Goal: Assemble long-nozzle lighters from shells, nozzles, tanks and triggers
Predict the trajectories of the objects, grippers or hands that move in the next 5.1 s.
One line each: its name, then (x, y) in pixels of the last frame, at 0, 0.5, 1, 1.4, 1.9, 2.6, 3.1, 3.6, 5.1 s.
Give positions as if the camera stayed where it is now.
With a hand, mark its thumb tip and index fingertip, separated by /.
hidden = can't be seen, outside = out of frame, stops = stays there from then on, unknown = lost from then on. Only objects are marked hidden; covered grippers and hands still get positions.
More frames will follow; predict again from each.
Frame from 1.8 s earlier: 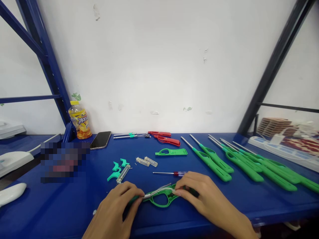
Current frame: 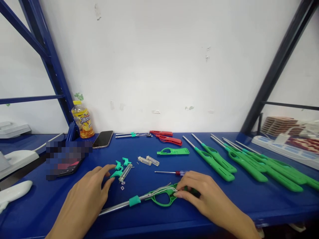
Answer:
open green lighter shell base: (165, 195) (166, 195) (171, 196) (171, 196) (171, 195) (171, 195) (172, 195) (172, 194) (169, 196)
long metal nozzle with teal collar: (126, 204) (126, 204) (110, 208) (113, 206) (114, 204) (116, 198) (117, 198) (116, 198) (100, 199)
teal plastic trigger: (117, 174) (129, 178) (166, 194) (167, 194) (168, 192) (167, 191) (167, 191) (168, 190) (164, 192)
left hand: (110, 175)/(114, 167) (119, 183)/(121, 175) (152, 191)/(164, 189) (153, 192)/(164, 192) (155, 190)/(164, 192) (150, 188)/(162, 187) (153, 190)/(163, 186) (161, 195)/(164, 188) (137, 188)/(148, 189)

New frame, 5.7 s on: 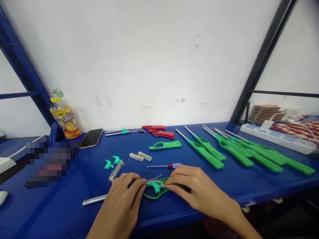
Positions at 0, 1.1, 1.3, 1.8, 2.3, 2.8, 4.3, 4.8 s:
long metal nozzle with teal collar: (100, 199) (99, 198) (114, 194) stops
clear plastic fuel tank: (145, 156) (145, 156) (145, 156) (144, 156) (145, 156) (145, 155) (145, 148) (145, 146)
small metal valve lever: (113, 182) (113, 182) (113, 182) (113, 182) (113, 182) (113, 182) hidden (122, 164)
left hand: (141, 184)/(149, 183) (140, 178)/(147, 174) (126, 159)/(133, 159) (109, 157)/(114, 156) (112, 160)/(114, 159) (115, 173)/(118, 174) (109, 184)/(113, 189) (121, 162)/(122, 166)
right hand: (167, 188)/(164, 190) (166, 185)/(160, 180) (157, 167)/(153, 166) (145, 156)/(140, 152) (144, 158)/(139, 155) (145, 159)/(142, 154) (147, 151)/(140, 147) (150, 147)/(139, 141)

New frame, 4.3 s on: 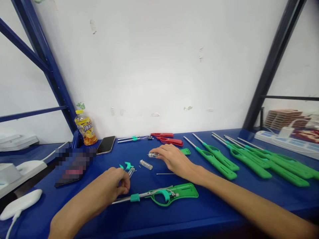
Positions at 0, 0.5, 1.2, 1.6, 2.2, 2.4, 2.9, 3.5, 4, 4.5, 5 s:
clear plastic fuel tank: (155, 155) (154, 153) (152, 160) (151, 162) (153, 164) (154, 165) (165, 142) (170, 145) (177, 167) (174, 168) (176, 169)
small metal valve lever: hidden (135, 170) (146, 155) (147, 157) (149, 160) (150, 160) (161, 138) (164, 146) (174, 174) (170, 175) (171, 177)
left hand: (123, 188)/(126, 193) (134, 167)/(134, 172) (144, 154)/(143, 156) (147, 153)/(146, 156) (145, 157)/(147, 160) (146, 157)/(148, 160) (163, 174)/(166, 174) (165, 179)/(171, 178) (164, 178)/(168, 183) (165, 175)/(169, 180) (167, 182)/(169, 189)
right hand: (156, 158)/(150, 154) (159, 154)/(149, 149) (150, 160)/(145, 157) (149, 163)/(144, 162) (149, 171)/(153, 168) (150, 169)/(154, 167) (162, 142)/(161, 142) (167, 145)/(165, 149) (167, 170)/(173, 171) (174, 171)/(175, 176) (175, 171)/(177, 178)

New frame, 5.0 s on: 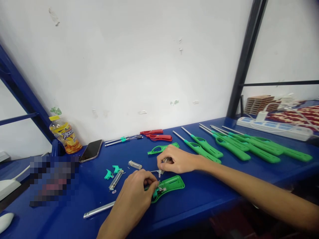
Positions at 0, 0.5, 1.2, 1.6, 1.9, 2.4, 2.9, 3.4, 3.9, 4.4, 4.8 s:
small metal valve lever: (159, 174) (159, 173) (157, 172) (157, 172) (157, 172) (155, 170) stops
left hand: (155, 180)/(158, 187) (152, 175)/(157, 181) (151, 174)/(155, 180) (151, 174)/(155, 179) (153, 173)/(155, 178) (151, 171)/(154, 176) stops
right hand: (163, 168)/(165, 175) (163, 167)/(166, 174) (161, 167)/(164, 171) (161, 167)/(165, 170) (160, 167)/(164, 171) (156, 167)/(160, 170) (155, 169)/(160, 172) (156, 166)/(160, 169) stops

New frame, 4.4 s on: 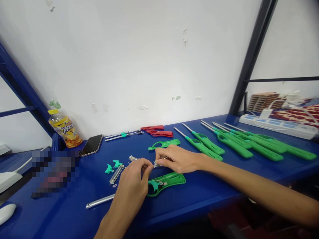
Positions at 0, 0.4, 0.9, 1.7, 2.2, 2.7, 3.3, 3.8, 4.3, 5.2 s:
long metal nozzle with teal collar: (108, 199) (108, 199) (108, 199) (101, 199) (97, 196) (104, 192) (103, 195) (104, 194) (106, 192) (116, 186)
clear plastic fuel tank: (158, 162) (158, 162) (163, 164) (168, 166) (168, 171) (166, 173) (166, 175) (166, 176) (166, 177) (169, 179)
small metal valve lever: (155, 165) (155, 165) (158, 170) (165, 172) (163, 176) (161, 178) (161, 179) (162, 178) (162, 179) (165, 181)
left hand: (151, 165)/(153, 170) (151, 166)/(154, 171) (140, 168)/(146, 168) (145, 180)/(152, 181) (141, 178)/(148, 181) (142, 179)/(150, 180) (143, 179)/(151, 183) (137, 181)/(151, 182) (147, 183)/(155, 183) (148, 191)/(163, 181)
right hand: (156, 163)/(160, 165) (156, 162)/(162, 165) (157, 165)/(163, 169) (167, 178)/(169, 173) (169, 182)/(167, 175) (168, 180)/(165, 176) (169, 180)/(165, 180) (169, 179)/(165, 180) (172, 177)/(163, 177) (175, 181)/(163, 177)

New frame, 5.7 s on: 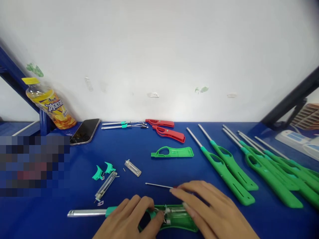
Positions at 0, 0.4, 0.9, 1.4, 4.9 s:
open green lighter shell base: (168, 219) (167, 217) (162, 224) (162, 231) outside
long metal nozzle with teal collar: (96, 214) (93, 214) (57, 224) (80, 216) (74, 224)
teal plastic trigger: (155, 220) (156, 221) (148, 224) (155, 223) (149, 224)
green lighter shell cover: (173, 153) (172, 152) (179, 160) (169, 219) (162, 221)
right hand: (189, 205)/(171, 189) (188, 164)/(172, 155) (186, 159)/(177, 156) (180, 226)/(168, 202) unknown

